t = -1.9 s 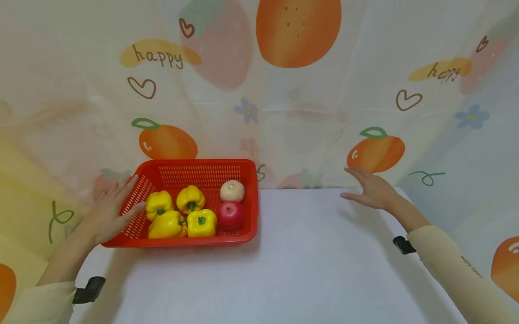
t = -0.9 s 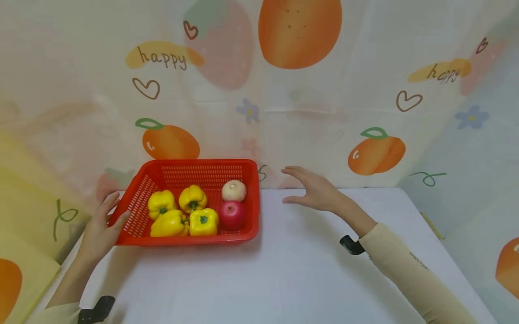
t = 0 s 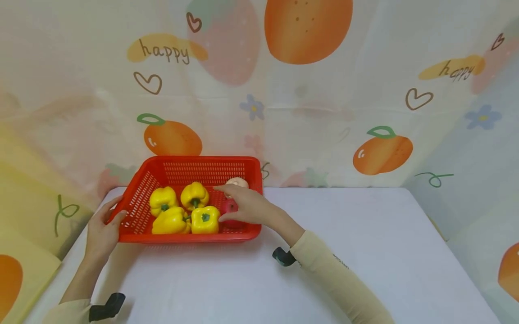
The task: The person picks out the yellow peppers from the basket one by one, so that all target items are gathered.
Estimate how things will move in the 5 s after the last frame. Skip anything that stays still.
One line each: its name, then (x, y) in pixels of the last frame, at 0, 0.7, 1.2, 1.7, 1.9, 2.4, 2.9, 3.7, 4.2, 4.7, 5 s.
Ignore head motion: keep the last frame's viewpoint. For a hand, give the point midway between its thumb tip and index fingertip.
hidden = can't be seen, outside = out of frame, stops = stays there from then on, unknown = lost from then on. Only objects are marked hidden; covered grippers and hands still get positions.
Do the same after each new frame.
yellow bell pepper: (205, 221) (203, 221) (205, 211) (242, 177) (260, 170) (286, 178) (286, 189) stops
right hand: (212, 204) (194, 220) (199, 210) (234, 178) (253, 170) (279, 175) (280, 184) (273, 175) (241, 181) (209, 200) (189, 212)

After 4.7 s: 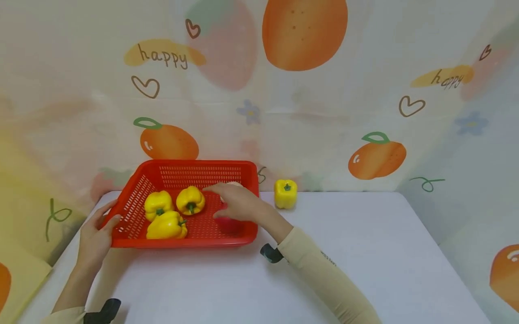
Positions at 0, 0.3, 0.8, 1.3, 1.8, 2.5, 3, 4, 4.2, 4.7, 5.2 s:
yellow bell pepper: (166, 227) (166, 227) (166, 227) (164, 226) (166, 224) (185, 212) (216, 192) (276, 172) (292, 171) (316, 183) (313, 194)
right hand: (205, 204) (185, 216) (171, 224) (169, 224) (164, 223) (181, 211) (209, 192) (271, 172) (288, 171) (312, 181) (308, 190)

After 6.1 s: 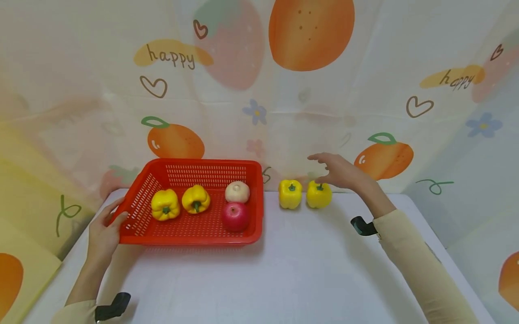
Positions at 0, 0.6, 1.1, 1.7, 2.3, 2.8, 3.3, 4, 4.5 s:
yellow bell pepper: (195, 199) (195, 199) (195, 199) (195, 199) (194, 201) (190, 203) (194, 204) (199, 189) (226, 183)
right hand: (306, 170) (247, 176) (217, 184) (192, 191) (183, 202) (183, 204) (187, 203) (195, 192) (219, 185)

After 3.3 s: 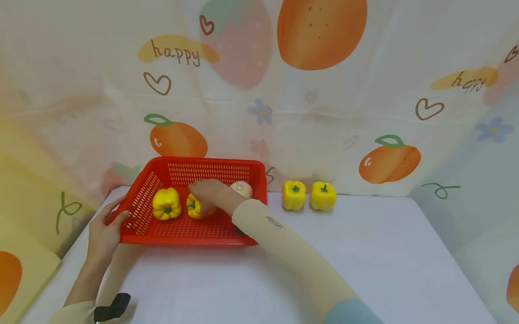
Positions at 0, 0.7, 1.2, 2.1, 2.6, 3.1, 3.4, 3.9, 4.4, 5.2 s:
yellow bell pepper: (197, 204) (203, 189) (231, 184) (312, 168) (341, 171) (358, 180) (356, 191) (352, 200) stops
right hand: (189, 203) (198, 191) (222, 186) (303, 167) (333, 169) (349, 177) (347, 188) (344, 196) (345, 190) (305, 168)

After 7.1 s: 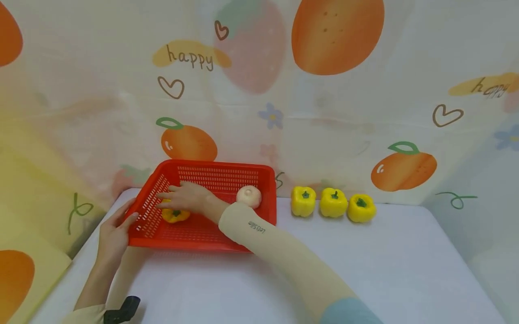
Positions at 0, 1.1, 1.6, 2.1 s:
yellow bell pepper: (175, 212) (190, 195) (214, 182) (249, 179)
right hand: (165, 208) (186, 193) (208, 182) (241, 178)

